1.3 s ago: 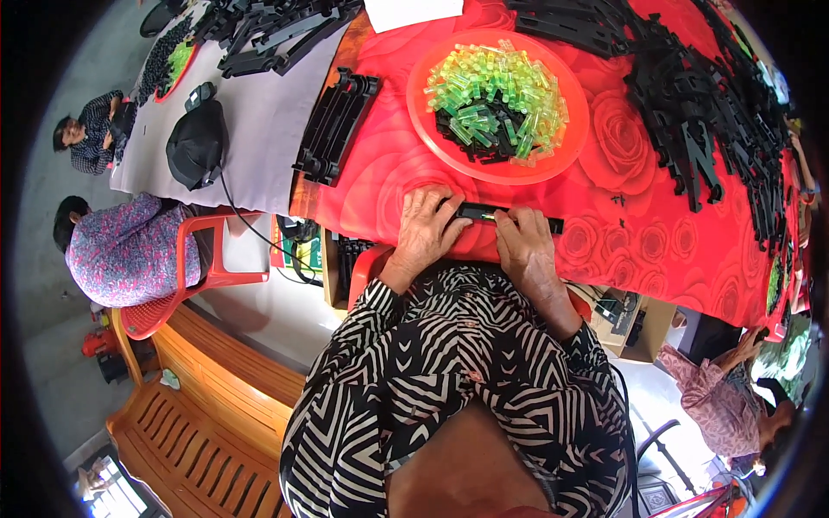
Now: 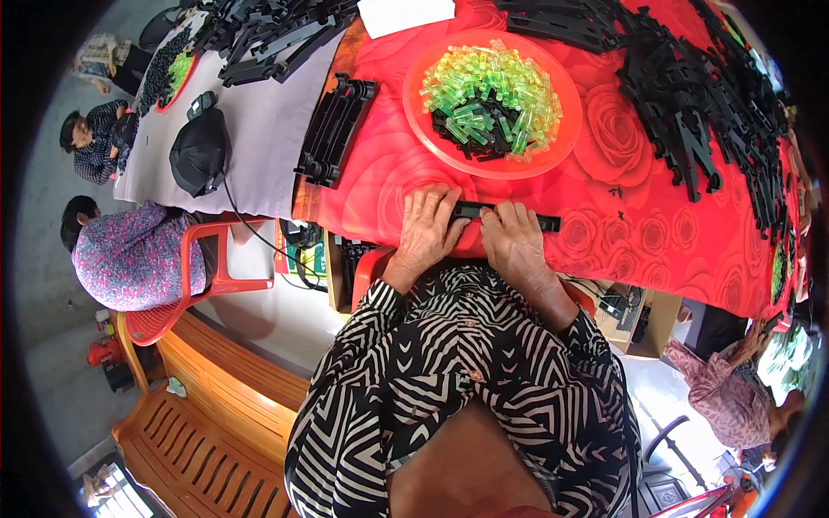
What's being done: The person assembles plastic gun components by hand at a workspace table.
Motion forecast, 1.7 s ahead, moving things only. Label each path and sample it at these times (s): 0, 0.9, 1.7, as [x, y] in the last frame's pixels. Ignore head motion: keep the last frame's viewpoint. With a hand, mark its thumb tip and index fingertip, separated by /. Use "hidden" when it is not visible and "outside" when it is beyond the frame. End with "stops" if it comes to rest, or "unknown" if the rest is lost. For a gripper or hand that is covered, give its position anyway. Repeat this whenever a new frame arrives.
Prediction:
left hand: [463, 221]/[458, 187] [478, 225]/[484, 209] [473, 228]/[477, 210]
right hand: [490, 231]/[487, 209] [511, 234]/[517, 214] [519, 235]/[528, 211]

